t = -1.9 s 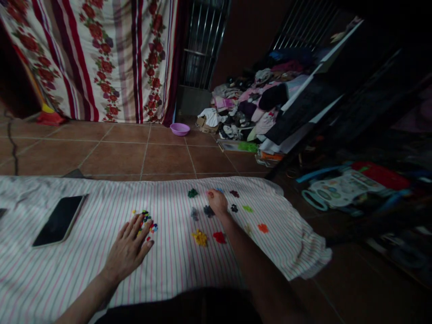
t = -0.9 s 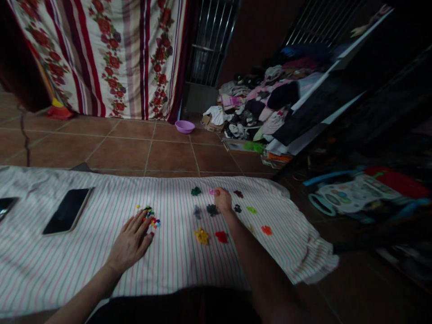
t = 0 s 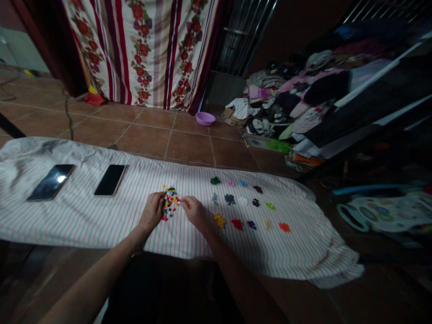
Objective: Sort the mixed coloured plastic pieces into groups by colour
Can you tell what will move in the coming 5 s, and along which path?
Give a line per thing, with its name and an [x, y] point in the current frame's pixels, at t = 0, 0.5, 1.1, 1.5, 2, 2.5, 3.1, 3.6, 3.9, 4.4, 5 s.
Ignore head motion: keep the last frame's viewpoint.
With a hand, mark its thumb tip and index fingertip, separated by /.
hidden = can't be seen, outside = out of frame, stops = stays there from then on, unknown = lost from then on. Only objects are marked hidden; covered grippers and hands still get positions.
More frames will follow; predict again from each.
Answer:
small dark blue plastic piece: hidden [180, 199] [184, 202] [204, 208] [227, 216] [250, 224] [253, 225] hidden hidden hidden hidden
small red plastic piece: hidden hidden hidden hidden hidden hidden hidden hidden hidden [178, 199] [193, 198]
left hand: [162, 199]/[166, 197] [154, 196]/[157, 197] [153, 199]/[157, 195] [154, 199]/[157, 195] [153, 199]/[156, 195] [153, 200]/[155, 194] [154, 197]/[156, 195] stops
right hand: [184, 202]/[180, 203] [183, 203]/[179, 200] [185, 204]/[182, 201] [199, 204]/[194, 202] [240, 213]/[234, 208] [254, 223]/[247, 219] [231, 210]/[225, 204] [183, 204]/[179, 200] [179, 202]/[176, 198] [180, 202]/[177, 199] [193, 200]/[190, 198]

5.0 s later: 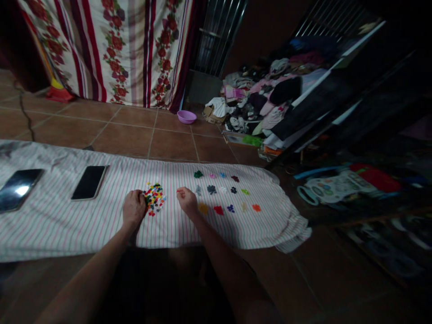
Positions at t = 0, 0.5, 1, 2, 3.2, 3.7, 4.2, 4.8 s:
small red plastic piece: [179, 192] [211, 197] [217, 207] hidden hidden hidden hidden hidden
small red plastic piece: hidden hidden hidden hidden hidden [164, 192] [177, 195] [196, 198]
right hand: [179, 193]/[176, 192] [211, 198]/[208, 197] [219, 205]/[216, 206] [224, 199]/[220, 196] [158, 194]/[155, 193] [164, 192]/[161, 190] [176, 197]/[174, 194] [198, 200]/[195, 196]

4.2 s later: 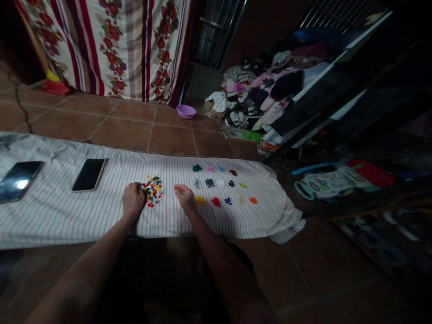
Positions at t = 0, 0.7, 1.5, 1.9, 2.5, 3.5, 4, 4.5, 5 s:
small red plastic piece: [176, 188] [195, 191] [215, 194] [215, 198] [216, 198] hidden hidden hidden hidden
small orange plastic pieces: hidden hidden hidden hidden hidden hidden [163, 193] [170, 194] [172, 194]
right hand: [175, 190]/[173, 187] [196, 193]/[193, 189] [218, 196]/[213, 194] [220, 198]/[213, 196] [220, 200]/[213, 197] [165, 196]/[160, 193] [164, 193]/[162, 193] [169, 191]/[167, 192] [169, 191]/[168, 191]

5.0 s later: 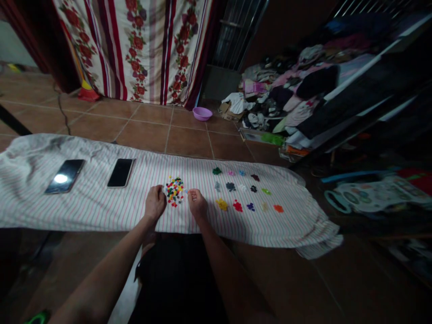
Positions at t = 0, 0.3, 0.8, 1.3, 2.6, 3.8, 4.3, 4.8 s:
small orange plastic pieces: [194, 196] [193, 195] [195, 198] [194, 198] [192, 199] hidden [250, 203] [284, 209]
left hand: [161, 194]/[162, 187] [179, 212]/[163, 197] [179, 211]/[162, 198] [180, 204]/[163, 192] stops

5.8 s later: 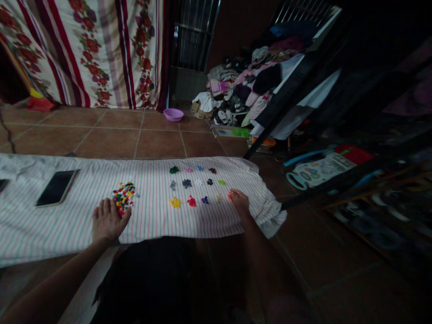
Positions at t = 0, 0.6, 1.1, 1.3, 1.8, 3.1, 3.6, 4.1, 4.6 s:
small yellow plastic pieces: hidden hidden hidden hidden hidden [138, 198] [155, 198] [173, 199] [173, 202]
right hand: [232, 194]/[229, 192] [229, 195]/[226, 194] [183, 191]/[179, 188] [148, 203]/[143, 200] [138, 196]/[134, 192] [139, 198]/[137, 197] [155, 199]/[154, 197] [177, 198]/[173, 195] [170, 201]/[168, 197]

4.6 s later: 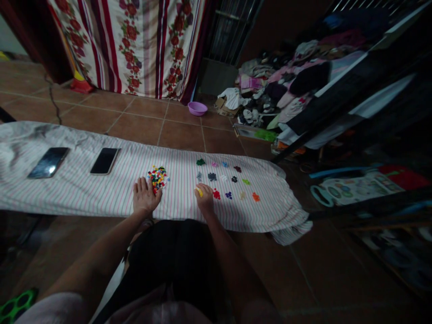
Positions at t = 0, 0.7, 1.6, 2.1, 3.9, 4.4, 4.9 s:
small yellow plastic pieces: hidden hidden hidden hidden [181, 187] [187, 190] [202, 197]
right hand: [197, 190]/[195, 187] [200, 187]/[195, 188] [193, 184]/[189, 183] [166, 180]/[162, 176] [180, 188]/[179, 186] [186, 193]/[184, 190] [200, 200]/[199, 196]

